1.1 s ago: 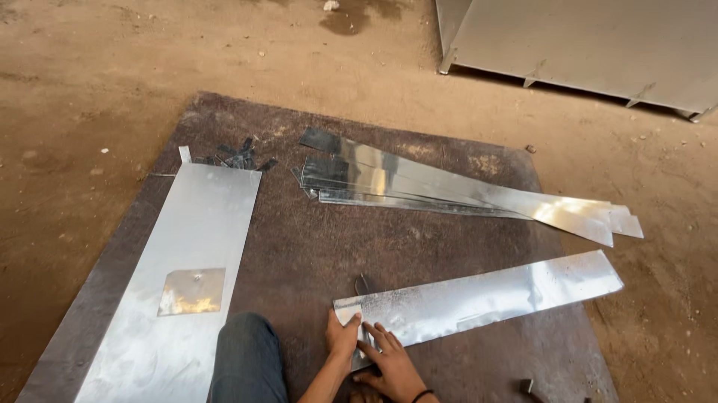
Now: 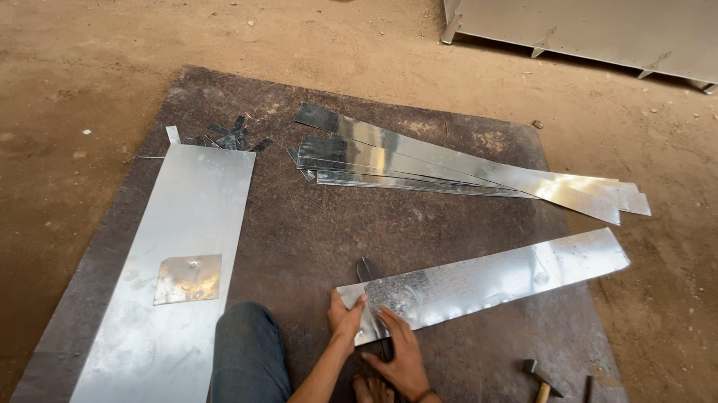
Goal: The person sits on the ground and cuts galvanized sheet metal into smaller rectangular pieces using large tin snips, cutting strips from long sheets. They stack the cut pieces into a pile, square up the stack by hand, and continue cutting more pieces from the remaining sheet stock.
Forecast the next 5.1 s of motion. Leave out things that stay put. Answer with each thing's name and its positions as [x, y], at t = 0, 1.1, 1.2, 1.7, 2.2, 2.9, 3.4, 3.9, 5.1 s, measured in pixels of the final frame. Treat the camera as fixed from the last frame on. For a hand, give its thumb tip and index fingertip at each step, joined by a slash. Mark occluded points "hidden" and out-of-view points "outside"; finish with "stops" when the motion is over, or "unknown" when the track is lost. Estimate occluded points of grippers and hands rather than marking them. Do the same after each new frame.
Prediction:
long galvanized metal strip: [488, 281] [451, 224] [446, 220] [444, 213] [444, 219] [438, 222] [439, 225] [441, 230] [462, 222]
large black tin snips: [384, 336] [391, 327] [390, 323] [373, 325] [369, 297] [368, 302] [367, 307] [360, 302] [352, 308]
small rectangular metal template: [355, 311] [331, 244] [330, 245] [322, 237] [332, 261] [332, 263] [332, 272] [340, 286] [292, 287]
left hand: [365, 295]/[349, 291] [341, 231]/[329, 226] [340, 231]/[328, 226] [331, 223]/[308, 213] [336, 243]/[324, 243] [336, 247]/[324, 248] [339, 257]/[321, 253] [344, 270]/[331, 268] [303, 280]/[260, 261]
right hand: [366, 355]/[381, 313] [401, 387]/[404, 367] [394, 381]/[397, 362] [397, 402]/[397, 388] [382, 373]/[380, 355] [375, 362]/[377, 371] [375, 355]/[376, 372] [375, 348]/[377, 370] [367, 280]/[365, 234]

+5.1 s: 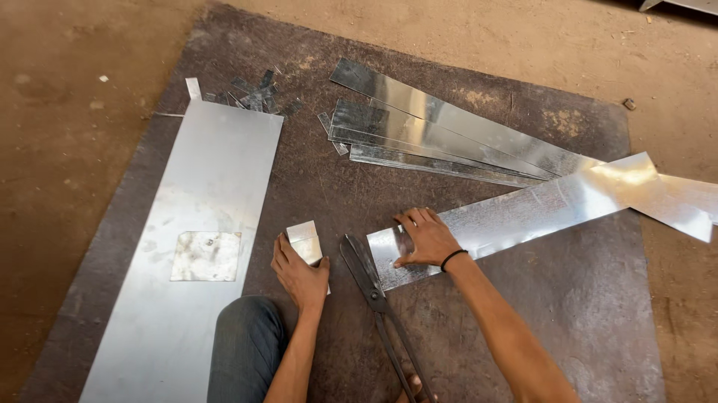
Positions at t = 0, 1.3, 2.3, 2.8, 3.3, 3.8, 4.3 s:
long galvanized metal strip: [516, 218] [482, 258] [480, 259] [484, 258] [482, 262] [485, 260] [499, 257]
small rectangular metal template: [313, 266] [352, 307] [346, 303] [346, 303] [348, 303] [353, 301] [355, 302]
left hand: [326, 259]/[281, 236] [364, 297]/[343, 281] [355, 281]/[334, 279] [344, 276]/[344, 280] [330, 269]/[342, 274] [321, 275]/[347, 279] [319, 284]/[353, 281]
right hand: [395, 267]/[398, 216] [369, 343]/[369, 298] [351, 337]/[357, 308] [353, 341]/[356, 306] [355, 346]/[358, 307] [358, 339]/[365, 318] [354, 346]/[361, 315]

